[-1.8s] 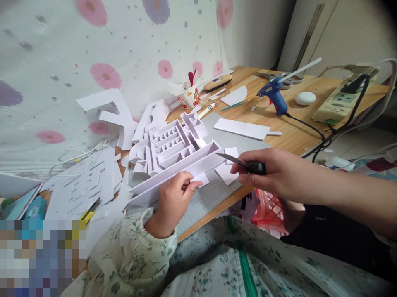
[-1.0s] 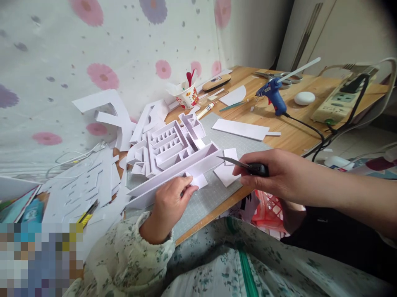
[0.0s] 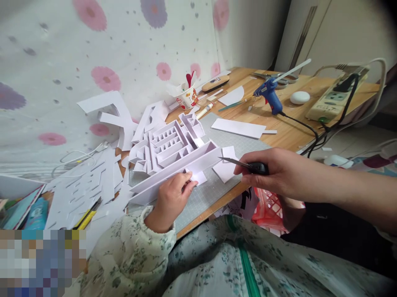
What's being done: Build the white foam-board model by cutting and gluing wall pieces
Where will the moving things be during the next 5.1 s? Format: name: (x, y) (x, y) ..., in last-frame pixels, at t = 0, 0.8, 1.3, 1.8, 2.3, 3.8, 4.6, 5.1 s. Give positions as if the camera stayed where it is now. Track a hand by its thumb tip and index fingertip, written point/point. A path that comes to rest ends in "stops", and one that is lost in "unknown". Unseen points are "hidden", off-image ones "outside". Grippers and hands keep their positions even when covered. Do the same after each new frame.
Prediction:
black-handled utility knife: (252, 167) (253, 165) (253, 152) (239, 152) (244, 166) (245, 173) (248, 163) (243, 171)
small white foam-board rectangle: (198, 177) (198, 178) (206, 172) (215, 174) (217, 174) (225, 192) (225, 182) (216, 188)
left hand: (195, 182)/(193, 178) (195, 181)/(192, 177) (195, 177)/(189, 174) (206, 183)/(218, 174) (224, 199)/(215, 159) (237, 225)/(222, 171) (229, 196)/(222, 164) (236, 222)/(224, 169)
right hand: (240, 179)/(238, 180) (240, 176)/(238, 177) (227, 160)/(230, 166) (225, 166)/(227, 167) (245, 168)/(236, 166) (246, 170)/(241, 171) (222, 174)/(231, 172) (221, 172)/(227, 178)

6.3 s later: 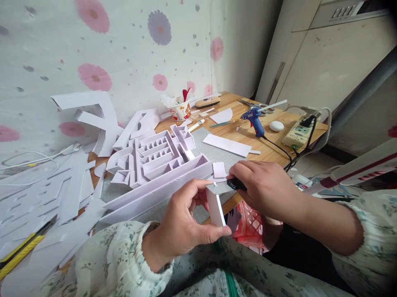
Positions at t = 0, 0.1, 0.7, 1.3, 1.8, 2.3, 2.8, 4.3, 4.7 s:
black-handled utility knife: (236, 184) (239, 174) (235, 187) (239, 180) (242, 184) (246, 184) (242, 175) (236, 185) (236, 187)
small white foam-board rectangle: (215, 206) (219, 212) (217, 209) (210, 195) (218, 195) (213, 190) (214, 189) (218, 203) (220, 206)
left hand: (230, 235)/(217, 189) (232, 239)/(219, 191) (232, 235)/(217, 189) (220, 208)/(206, 185) (210, 196)/(222, 192) (223, 202)/(214, 182) (221, 208)/(210, 176) (224, 228)/(215, 182) (224, 232)/(215, 183)
right hand: (237, 178)/(235, 177) (239, 175)/(237, 173) (239, 183)/(235, 185) (220, 189)/(228, 194) (231, 193)/(227, 193) (225, 190)/(224, 195) (230, 178)/(235, 179) (238, 187)/(231, 185) (238, 186)/(230, 183)

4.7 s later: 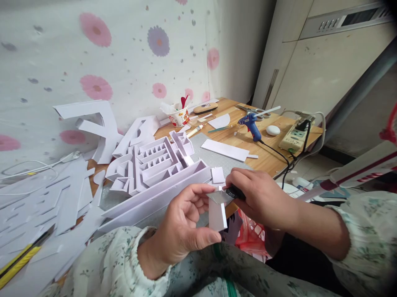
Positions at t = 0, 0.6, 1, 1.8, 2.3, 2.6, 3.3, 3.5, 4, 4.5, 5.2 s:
black-handled utility knife: (234, 192) (238, 170) (236, 155) (248, 152) (248, 152) (248, 152) (236, 157) (235, 150) (245, 195) (243, 206) (245, 213)
small white foam-board rectangle: (217, 213) (217, 207) (205, 188) (185, 204) (185, 209) hidden hidden hidden hidden hidden hidden
small white foam-board rectangle: (218, 175) (218, 175) (218, 175) (217, 178) (216, 186) (224, 188) (210, 186) (209, 186) (205, 190) (207, 196) (206, 194)
left hand: (222, 239)/(213, 189) (223, 232)/(212, 189) (208, 203)/(201, 173) (184, 213)/(185, 195) (204, 211)/(197, 192) (224, 189)/(222, 196) (217, 190)/(215, 190) (216, 189)/(214, 192) (211, 185)/(206, 199) (212, 190)/(210, 204) (209, 185)/(208, 205)
right hand: (237, 191)/(228, 189) (231, 171)/(234, 172) (233, 160)/(232, 154) (227, 184)/(218, 173) (231, 191)/(211, 179) (232, 191)/(214, 173) (231, 163)/(228, 159) (234, 156)/(229, 150) (241, 192)/(255, 204) (237, 203)/(252, 216) (241, 222)/(248, 225)

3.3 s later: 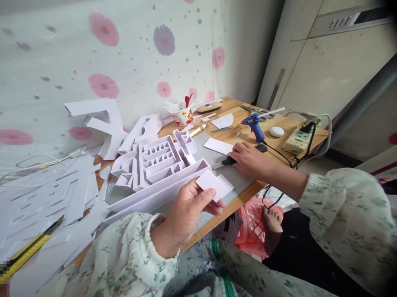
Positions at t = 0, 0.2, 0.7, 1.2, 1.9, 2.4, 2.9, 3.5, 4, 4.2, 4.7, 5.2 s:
black-handled utility knife: (239, 157) (238, 151) (246, 195) (244, 205) (245, 212) (245, 179) (244, 182) (237, 192) (239, 190) (239, 195) (239, 198) (241, 183)
small white foam-board rectangle: (212, 185) (211, 185) (208, 187) (209, 192) (208, 191) (211, 195) (218, 201) (213, 189) (216, 196) (217, 195) (218, 195) (220, 204)
left hand: (218, 189)/(217, 189) (218, 188)/(216, 191) (213, 184)/(207, 197) (214, 188)/(211, 202) (211, 184)/(209, 203) (217, 192)/(216, 195) (218, 195)/(218, 198) (215, 190)/(210, 174) (219, 196)/(211, 179) (219, 195)/(212, 179) (219, 196)/(211, 180) (221, 198)/(214, 183)
right hand: (233, 163)/(231, 159) (236, 156)/(232, 151) (242, 191)/(256, 204) (237, 202)/(252, 216) (241, 220)/(248, 224) (229, 185)/(226, 186) (223, 188)/(225, 190) (231, 206)/(231, 188) (231, 206)/(233, 188) (232, 208)/(233, 190) (234, 215)/(233, 194) (233, 194)/(236, 181)

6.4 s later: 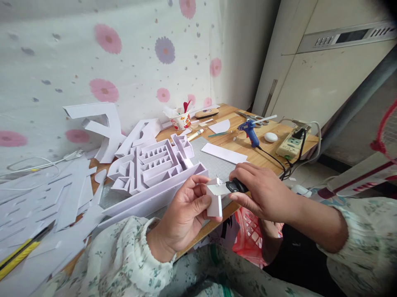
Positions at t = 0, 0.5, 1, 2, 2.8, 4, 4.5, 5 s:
black-handled utility knife: (236, 186) (239, 172) (238, 183) (239, 191) (234, 160) (223, 162) stops
small white foam-board rectangle: (215, 200) (212, 193) (216, 193) (220, 205) (207, 190) (159, 243) stops
left hand: (213, 194)/(209, 182) (213, 190)/(202, 181) (206, 187)/(211, 194) (230, 226)/(218, 189) (203, 198)/(212, 181) outside outside (83, 263)/(89, 249)
right hand: (227, 197)/(231, 185) (227, 179)/(231, 185) (227, 194)/(230, 193) (238, 193)/(237, 194) (231, 166)/(230, 159) unknown

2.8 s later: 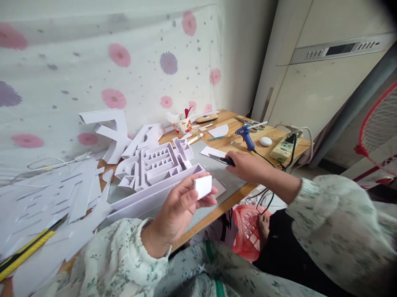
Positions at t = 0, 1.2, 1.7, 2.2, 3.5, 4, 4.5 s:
black-handled utility knife: (230, 162) (221, 164) stops
small white foam-board rectangle: (203, 186) (160, 236) stops
left hand: (197, 191)/(206, 178) outside outside (97, 245)/(102, 233) (130, 203)/(124, 211) (130, 200)/(127, 207) (129, 199)/(128, 207)

